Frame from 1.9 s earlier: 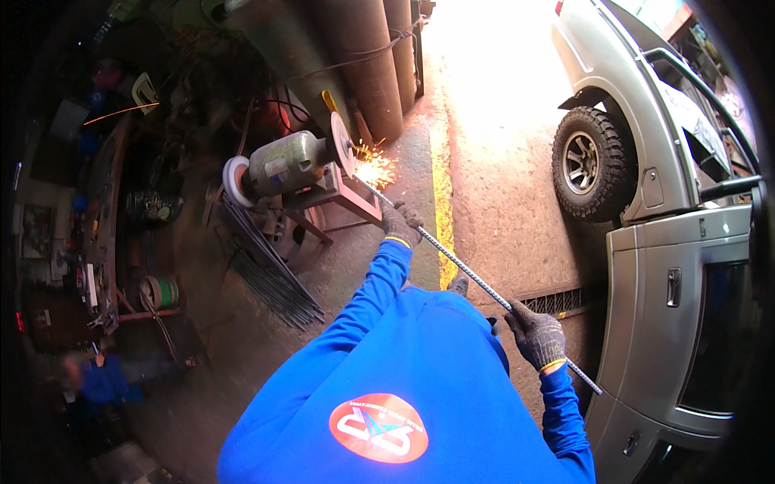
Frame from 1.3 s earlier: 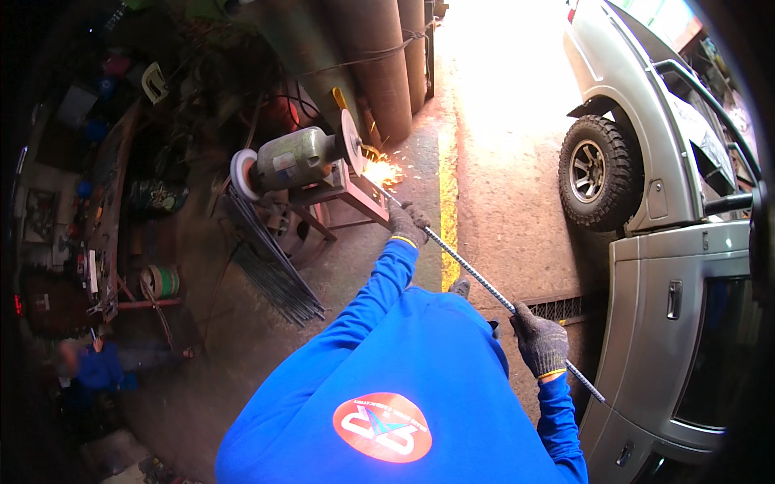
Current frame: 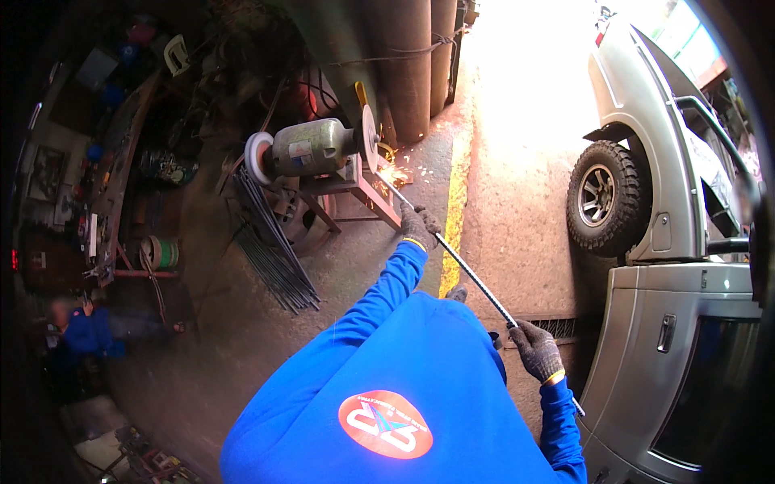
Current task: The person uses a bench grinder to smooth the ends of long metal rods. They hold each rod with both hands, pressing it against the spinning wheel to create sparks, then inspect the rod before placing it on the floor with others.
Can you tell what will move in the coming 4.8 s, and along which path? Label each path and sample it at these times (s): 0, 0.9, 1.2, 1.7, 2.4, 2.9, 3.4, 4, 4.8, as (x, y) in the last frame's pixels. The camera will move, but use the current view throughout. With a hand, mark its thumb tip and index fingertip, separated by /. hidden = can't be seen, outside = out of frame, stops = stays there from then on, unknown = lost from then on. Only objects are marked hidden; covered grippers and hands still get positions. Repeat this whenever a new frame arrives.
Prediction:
left hand: (400, 200)/(420, 208) (405, 194)/(419, 202) (405, 194)/(419, 201) (390, 212)/(407, 219) (402, 198)/(419, 205) stops
right hand: (515, 330)/(515, 326) (521, 326)/(527, 315) (523, 327)/(530, 316) (516, 331)/(522, 321) (513, 333)/(508, 330) (511, 333)/(515, 323) (514, 332)/(521, 322) (523, 328)/(526, 312) (517, 324)/(523, 327)

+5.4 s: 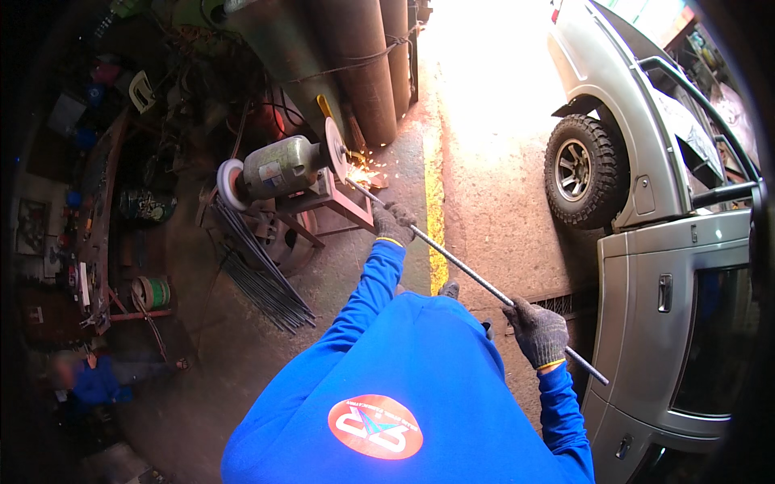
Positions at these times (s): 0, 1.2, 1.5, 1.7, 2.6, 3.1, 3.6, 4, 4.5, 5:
long ribbed steel rod: (469, 271) (472, 268) (467, 271) (462, 276) (470, 273) (471, 272) (482, 271) (505, 277) (524, 290) (496, 260)
left hand: (373, 199)/(388, 206) (376, 197)/(389, 205) (377, 201)/(394, 208) (378, 203)/(397, 208) (378, 202)/(392, 207) (377, 200)/(392, 206) (406, 209)/(432, 219) (506, 254)/(511, 254) (547, 285)/(547, 282) (484, 212)/(489, 232)
right hand: (510, 309)/(519, 308) (516, 308)/(523, 303) (509, 316)/(514, 311) (502, 316)/(500, 329) (507, 313)/(518, 313) (509, 310)/(522, 309) (525, 321)/(526, 315) (518, 325)/(518, 321) (523, 329)/(518, 327) (515, 298)/(516, 297)

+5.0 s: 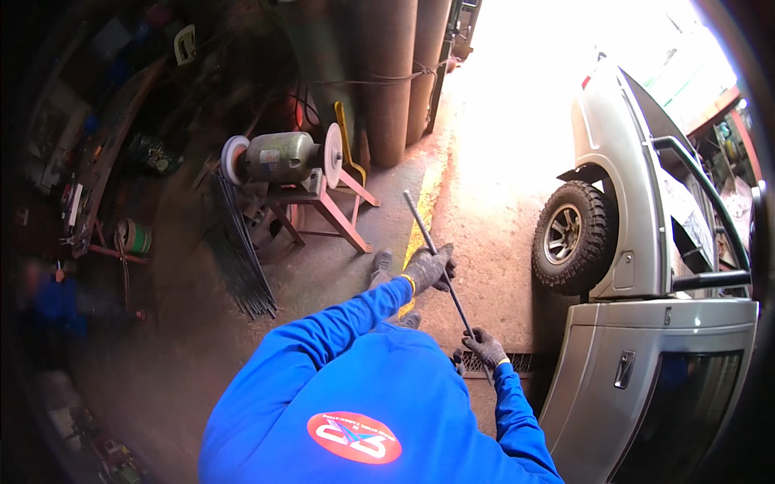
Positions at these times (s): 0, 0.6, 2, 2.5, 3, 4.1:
long ribbed steel rod: (454, 296) (439, 236) (435, 216) stops
left hand: (451, 246)/(452, 267) (395, 210)/(416, 223) (395, 205)/(405, 211) (397, 203)/(403, 208) (398, 203)/(401, 207) (396, 203)/(409, 208)
right hand: (466, 339)/(468, 338) (461, 244)/(476, 255) (456, 216)/(475, 226) stops

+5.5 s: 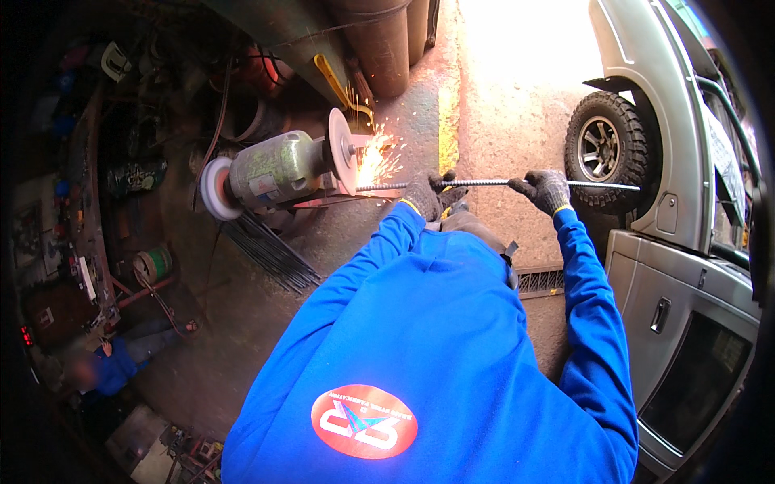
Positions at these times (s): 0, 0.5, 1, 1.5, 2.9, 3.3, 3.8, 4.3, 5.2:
long ribbed steel rod: (488, 181) (486, 198) (546, 243) (582, 255) (634, 283) (646, 287) (654, 321) (654, 330) (652, 271)
left hand: (434, 175)/(450, 176) (475, 179)/(483, 192) (564, 241)/(557, 233) (616, 263)/(604, 252) (669, 317)/(659, 310) (665, 319)/(661, 310) (618, 315)/(614, 301) (590, 274)/(585, 256) (580, 292)/(580, 269)
right hand: (513, 186)/(533, 189) (518, 211)/(518, 223) (543, 249)/(529, 255) (568, 259)/(545, 258) (588, 270)/(575, 271) (611, 280)/(594, 280) (650, 328)/(642, 300) (656, 342)/(661, 314) (666, 299)/(648, 280)

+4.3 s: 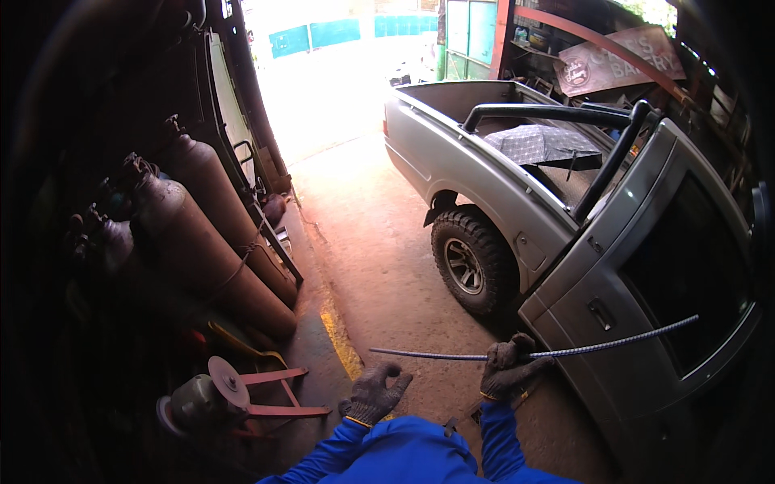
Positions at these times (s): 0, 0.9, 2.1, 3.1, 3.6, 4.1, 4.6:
long ribbed steel rod: (530, 356) (462, 328) (462, 340) (489, 333) (392, 340) (368, 375) (349, 390)
left hand: (411, 379)/(398, 370) (428, 396)/(420, 380) (429, 406)/(421, 386) (488, 343)/(481, 301) (392, 324)/(398, 326) (341, 353)/(345, 352) (329, 380)/(332, 381)
right hand: (551, 357)/(520, 339) (449, 340)/(423, 346) (455, 352)/(420, 354) (408, 357)/(409, 342) (423, 399)/(431, 385) (428, 400)/(430, 398) (429, 411)/(433, 411)

